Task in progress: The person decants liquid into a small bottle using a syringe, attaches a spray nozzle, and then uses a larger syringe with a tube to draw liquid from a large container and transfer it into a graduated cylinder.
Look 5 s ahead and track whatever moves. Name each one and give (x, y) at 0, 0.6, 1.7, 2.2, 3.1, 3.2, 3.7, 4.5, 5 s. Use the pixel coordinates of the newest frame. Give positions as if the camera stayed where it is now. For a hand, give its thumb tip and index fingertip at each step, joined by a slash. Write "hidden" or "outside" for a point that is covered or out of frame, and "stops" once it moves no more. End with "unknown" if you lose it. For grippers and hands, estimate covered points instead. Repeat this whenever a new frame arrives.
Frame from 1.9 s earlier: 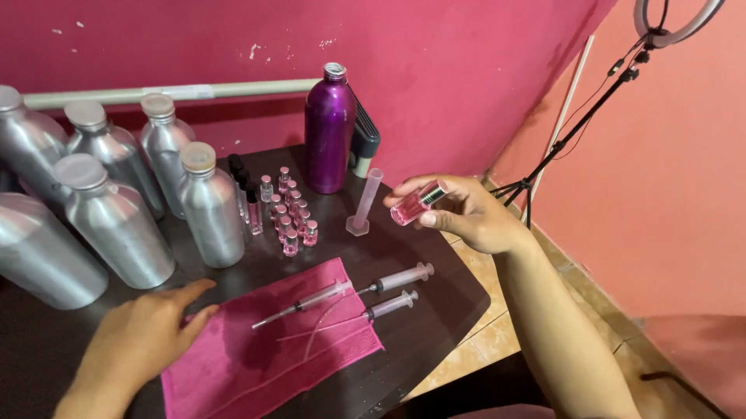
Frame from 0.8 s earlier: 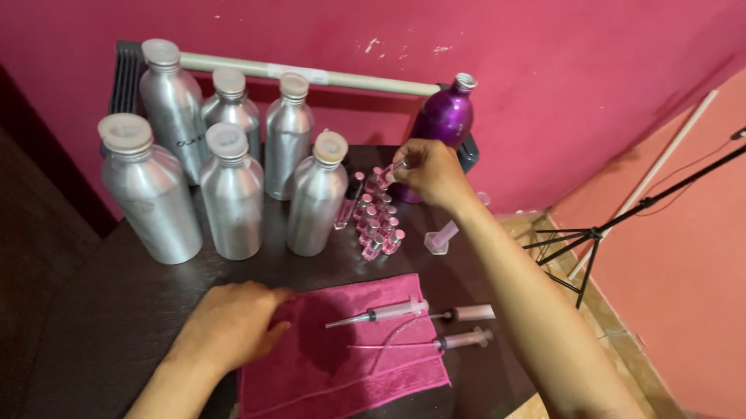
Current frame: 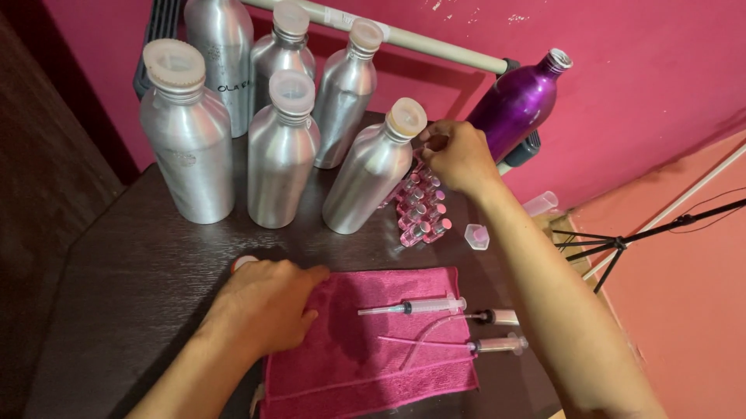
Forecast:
small empty clear glass vial: hidden hidden hidden hidden (398, 313) (386, 332) (374, 320) (370, 321) (352, 299)
small silver vial cap: hidden hidden hidden hidden (422, 304) (409, 323) (394, 321) (402, 321) (483, 278)
left hand: (313, 312)/(316, 286) (314, 313)/(317, 287) (314, 318)/(317, 286) (311, 320)/(325, 284) (379, 343)/(374, 279) (389, 361)/(381, 295) (368, 331)/(358, 312) (365, 334)/(351, 327) (348, 313)/(340, 300)
right hand: (428, 152)/(421, 144) (430, 167)/(420, 157) (410, 147)/(426, 159) (414, 153)/(418, 151) (427, 307)/(429, 321) (402, 323)/(411, 330) (385, 302)/(404, 336) (399, 321)/(392, 315) (479, 288)/(471, 277)

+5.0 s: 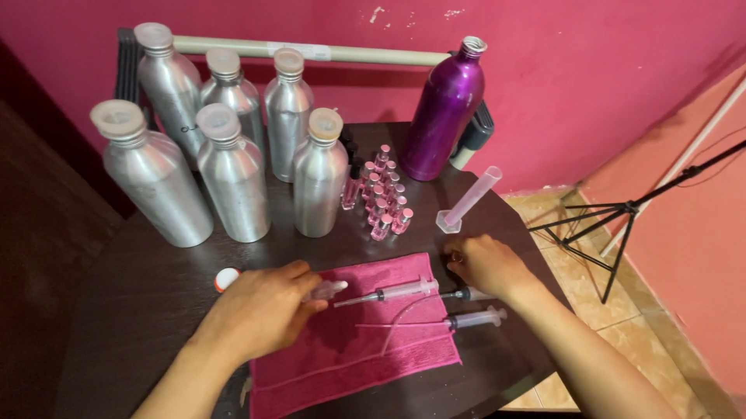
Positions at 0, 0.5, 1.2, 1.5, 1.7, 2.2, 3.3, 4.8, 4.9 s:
small empty clear glass vial: (323, 291) (337, 282) (332, 276) (322, 273) (325, 272) (318, 274) (329, 277) (331, 268) (333, 268)
left hand: (320, 304)/(313, 294) (333, 298)/(325, 279) (326, 283)/(312, 293) (321, 282)/(306, 278) (324, 281)/(307, 277) (316, 285)/(305, 277) (325, 279)/(314, 305) (334, 277)/(311, 275) (335, 280)/(312, 276)
right hand: (454, 267)/(446, 258) (350, 264)/(368, 289) (347, 257)/(366, 287) (337, 268)/(355, 284) (337, 263)/(361, 285) (333, 269)/(357, 288) (345, 271)/(349, 287) (347, 254)/(363, 276) (352, 251)/(363, 278)

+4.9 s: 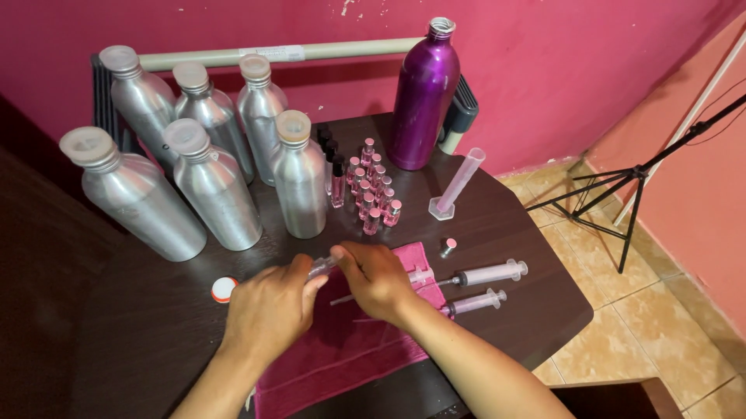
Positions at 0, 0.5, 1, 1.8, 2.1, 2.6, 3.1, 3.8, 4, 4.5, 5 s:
small empty clear glass vial: (319, 268) (318, 267) (313, 268) (311, 270) (317, 278) (321, 279) (313, 271) (294, 298) (287, 304) (287, 310) (286, 316)
small white vial insert: hidden hidden (330, 258) (327, 260) hidden hidden hidden (429, 240) (426, 231) (409, 237) (384, 244)
left hand: (323, 279)/(300, 277) (321, 278)/(300, 277) (319, 279)/(295, 278) (310, 281)/(294, 279) (320, 289)/(305, 286) (315, 291)/(308, 281) (308, 281)/(298, 270) (298, 311)/(298, 304) (285, 314)/(285, 309) (284, 324)/(288, 312) (287, 333)/(290, 326)
right hand: (336, 249)/(350, 274) (336, 253)/(348, 267) (345, 256)/(325, 254) (332, 258)/(327, 257) (334, 262)/(340, 284) (339, 264)/(351, 286) (326, 265)/(348, 282) (442, 245)/(428, 247) (435, 239)/(434, 237) (426, 251)/(433, 243) (444, 235)/(443, 241)

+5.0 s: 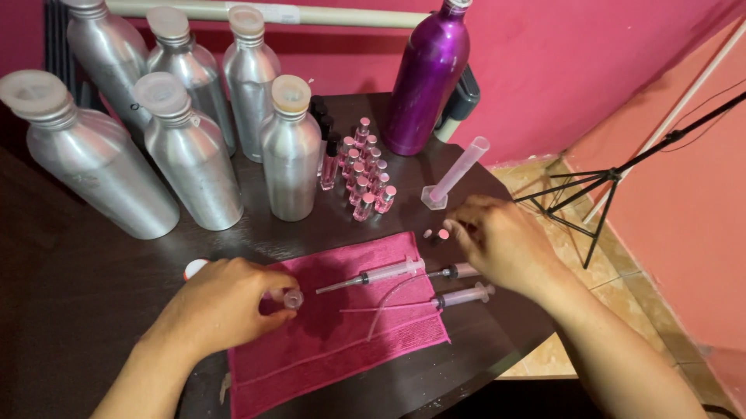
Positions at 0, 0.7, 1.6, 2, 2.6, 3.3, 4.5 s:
small white vial insert: (428, 233) (428, 233) (428, 233) hidden hidden (444, 224) (440, 228)
left hand: (284, 317)/(287, 309) (203, 247)/(193, 276) (167, 282)/(177, 278) (161, 280)/(173, 272) (159, 277)/(181, 270) (166, 280)/(186, 268) (185, 279)/(173, 250)
right hand: (451, 224)/(448, 230) (503, 306)/(486, 304) (463, 245)/(451, 238) (428, 215)/(395, 209) (439, 211)/(425, 210) (444, 226)/(432, 220) (494, 370)/(482, 343)

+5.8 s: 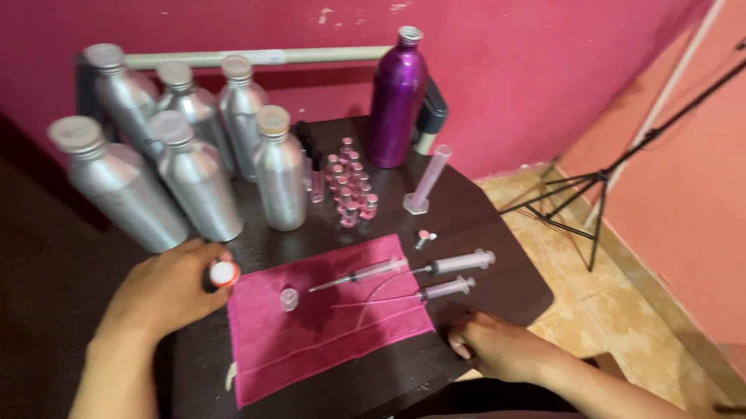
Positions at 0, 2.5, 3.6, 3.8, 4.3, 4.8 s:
white bottle cap with red rim: (224, 274) (258, 265) (331, 190) (413, 57) (412, 18) (409, 24)
left hand: (226, 287)/(226, 267) (259, 277)/(257, 252) (273, 275)/(255, 240) (229, 256)/(237, 256) (234, 322)/(206, 278) (247, 299)/(214, 260)
right hand: (477, 355)/(470, 358) (432, 396)/(395, 367) (336, 197)/(325, 181) (414, 64)/(408, 48) (403, 14)/(406, 18) (403, 26)/(406, 28)

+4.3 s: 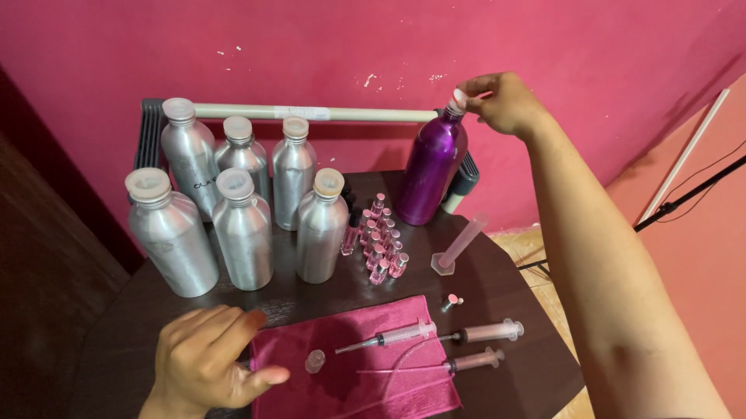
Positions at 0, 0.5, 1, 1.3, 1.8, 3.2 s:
silver aluminium bottle: (321, 235) (321, 235) (321, 235) (318, 243) (305, 262) (286, 281)
beige plastic bottle cap: (329, 182) (329, 182) (329, 182) (328, 188) (312, 211) (501, 305)
left hand: (287, 377)/(257, 327) (297, 353)/(267, 310) (312, 325)/(298, 272) (301, 301)/(290, 258) (311, 297)/(281, 247) (295, 324)/(249, 270)
right hand: (452, 96)/(452, 97) (450, 104)/(451, 105) (336, 201)/(321, 147) (318, 212)/(309, 167) (303, 241)/(291, 197) (492, 310)/(499, 299)

